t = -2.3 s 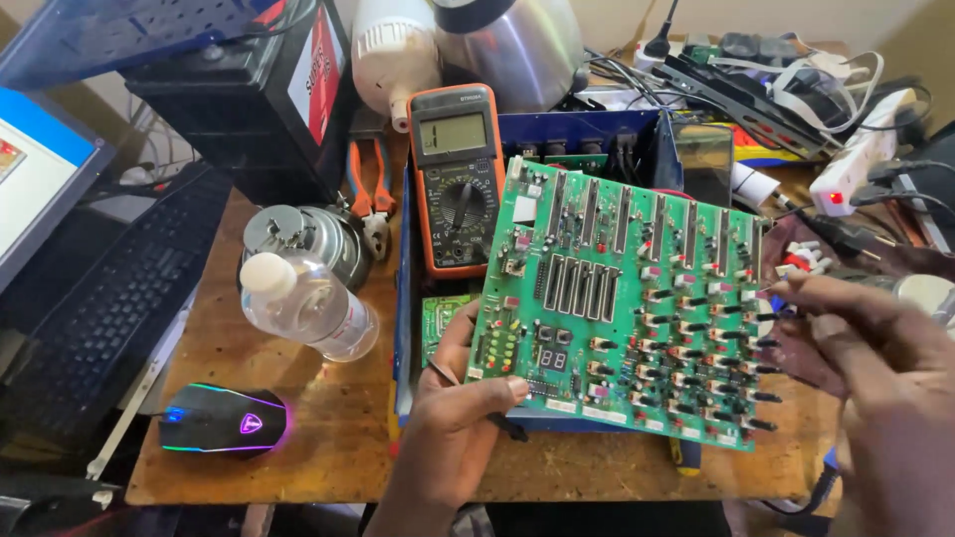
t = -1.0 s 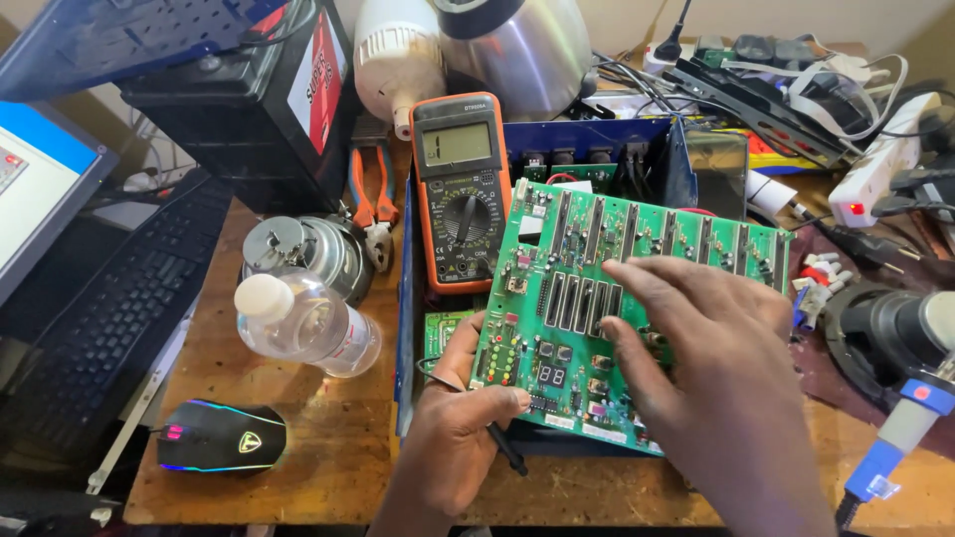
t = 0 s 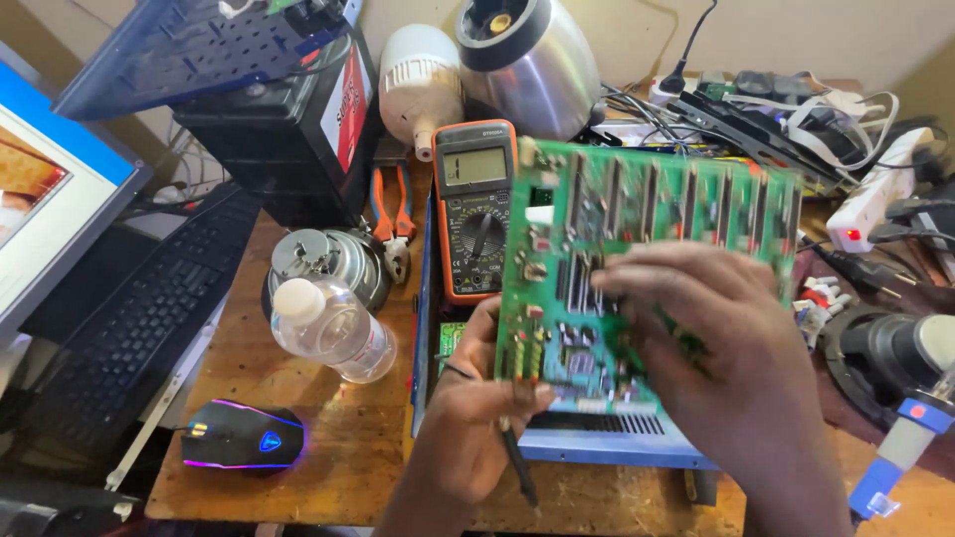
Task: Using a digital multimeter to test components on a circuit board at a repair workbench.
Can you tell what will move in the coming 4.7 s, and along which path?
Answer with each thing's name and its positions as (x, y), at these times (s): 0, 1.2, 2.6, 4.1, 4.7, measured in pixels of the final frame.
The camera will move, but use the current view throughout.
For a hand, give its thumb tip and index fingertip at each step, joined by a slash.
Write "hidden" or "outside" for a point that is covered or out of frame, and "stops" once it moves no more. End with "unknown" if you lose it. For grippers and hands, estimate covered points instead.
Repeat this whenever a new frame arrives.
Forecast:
green mixer circuit board: (649, 280) (624, 265) stops
black multimeter test probe: (519, 468) (523, 428) stops
left hand: (552, 389)/(534, 312) (550, 346)/(533, 278) (550, 348)/(530, 280) (549, 348)/(522, 278) (550, 347)/(523, 277)
right hand: (622, 316)/(596, 284) (569, 250)/(565, 228) (613, 288)/(570, 226) (607, 281)/(559, 256) (625, 278)/(579, 254)

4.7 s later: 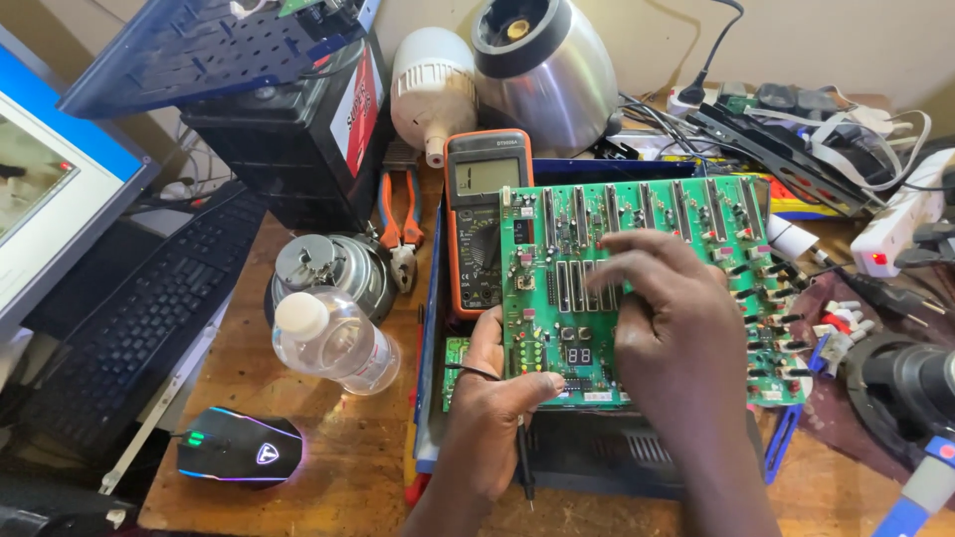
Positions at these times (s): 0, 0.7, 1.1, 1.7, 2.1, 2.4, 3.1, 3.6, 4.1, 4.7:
right hand: (641, 306)/(593, 278) (655, 306)/(622, 305) (613, 307)/(581, 265) (594, 279)/(585, 250) (580, 270)/(587, 260) (581, 276)/(578, 252) (593, 278)/(585, 256) (609, 278)/(590, 263) (634, 307)/(594, 248) (639, 300)/(600, 258)

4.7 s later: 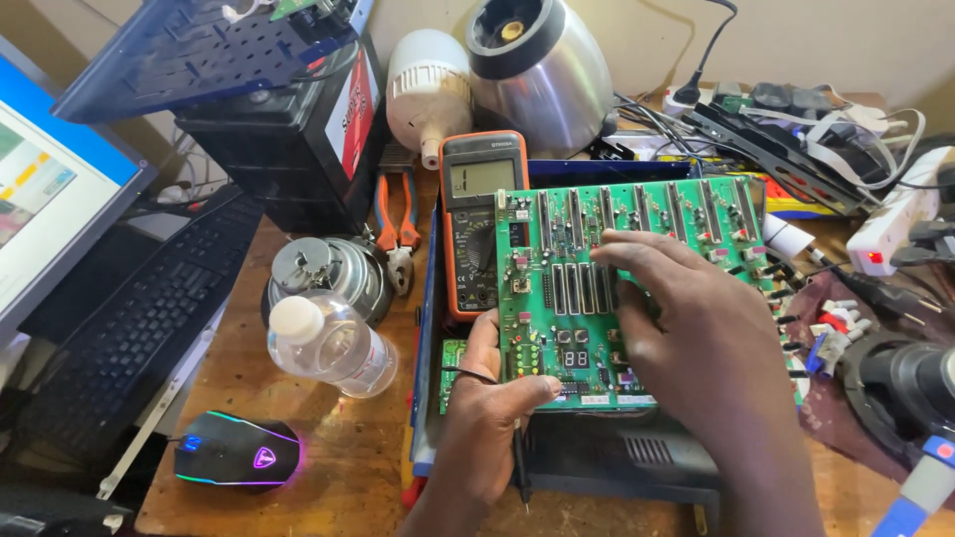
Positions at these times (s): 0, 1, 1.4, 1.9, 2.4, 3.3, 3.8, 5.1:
right hand: (635, 301)/(596, 259) (645, 323)/(578, 274) (640, 327)/(562, 257) (642, 320)/(608, 290) (590, 272)/(591, 257) (568, 302)/(578, 260) (590, 278)/(580, 266) (644, 300)/(603, 290)

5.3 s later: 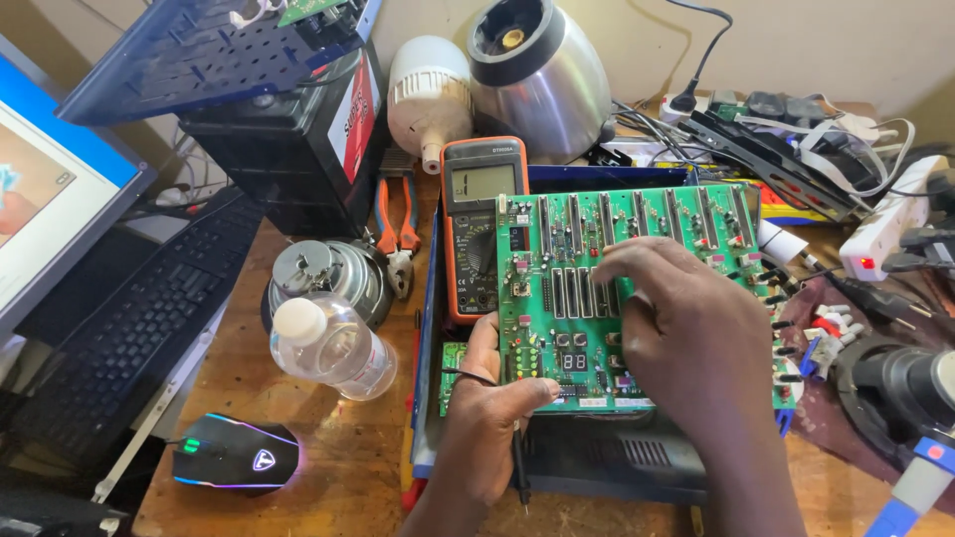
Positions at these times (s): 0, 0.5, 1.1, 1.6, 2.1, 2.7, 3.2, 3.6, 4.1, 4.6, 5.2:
right hand: (648, 306)/(598, 284) (647, 314)/(583, 264) (642, 311)/(611, 287) (601, 300)/(587, 267) (594, 282)/(592, 265) (605, 282)/(589, 270) (595, 274)/(591, 265) (611, 282)/(592, 260) (594, 273)/(590, 262) (580, 300)/(582, 265) (573, 269)/(589, 267)

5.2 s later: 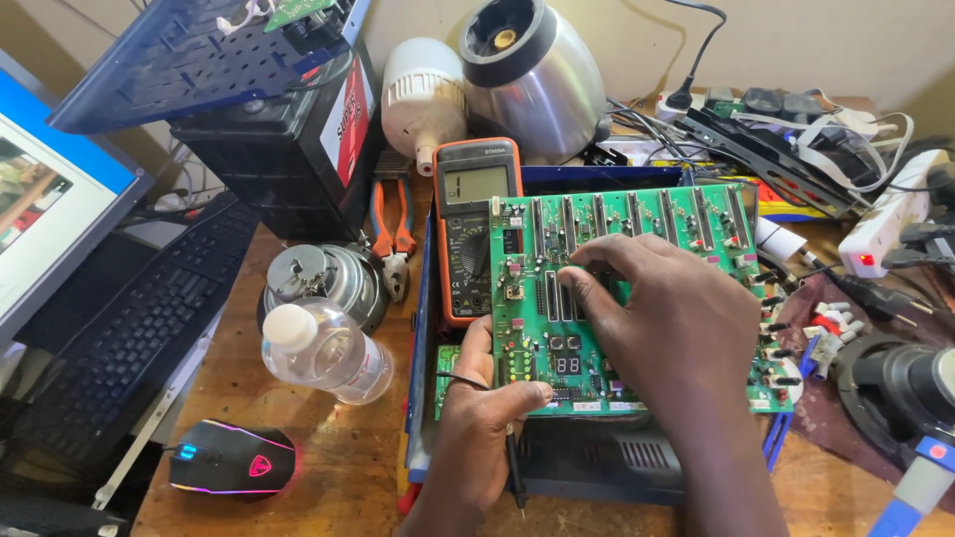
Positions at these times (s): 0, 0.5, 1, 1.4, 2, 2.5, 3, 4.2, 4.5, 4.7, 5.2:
right hand: (563, 271)/(579, 268) (602, 287)/(562, 260) (624, 319)/(554, 311) (629, 319)/(566, 304) (633, 303)/(593, 264) (634, 308)/(595, 281) (589, 298)/(576, 270) (571, 284)/(580, 256) (570, 276)/(583, 257) (565, 304)/(570, 263) (557, 278)/(580, 261)

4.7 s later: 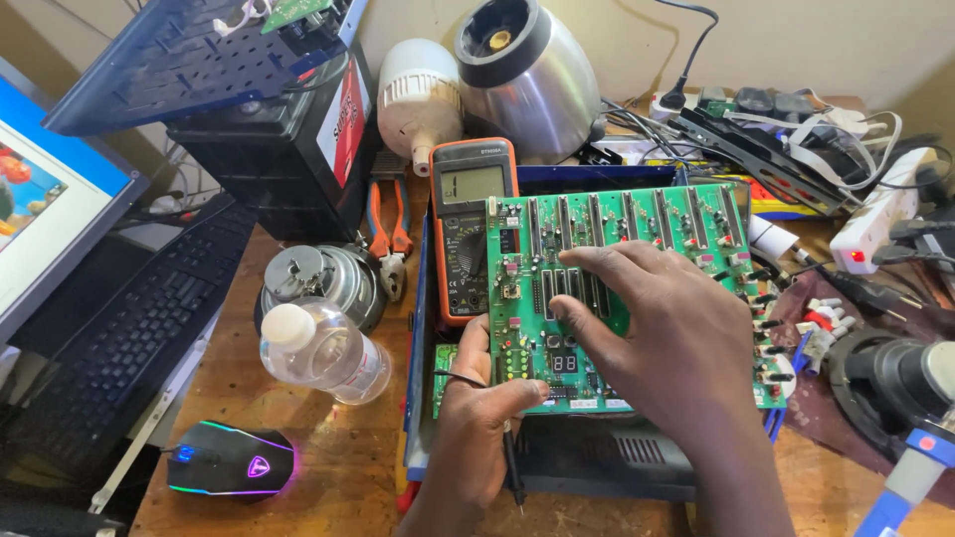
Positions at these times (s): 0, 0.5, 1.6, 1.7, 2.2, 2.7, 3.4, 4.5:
right hand: (560, 301)/(565, 261) (553, 276)/(575, 259) (562, 276)/(575, 256) (564, 276)/(574, 257) (567, 275)/(573, 259) (569, 273)/(571, 261) (571, 274)/(570, 261) (580, 292)/(557, 274)

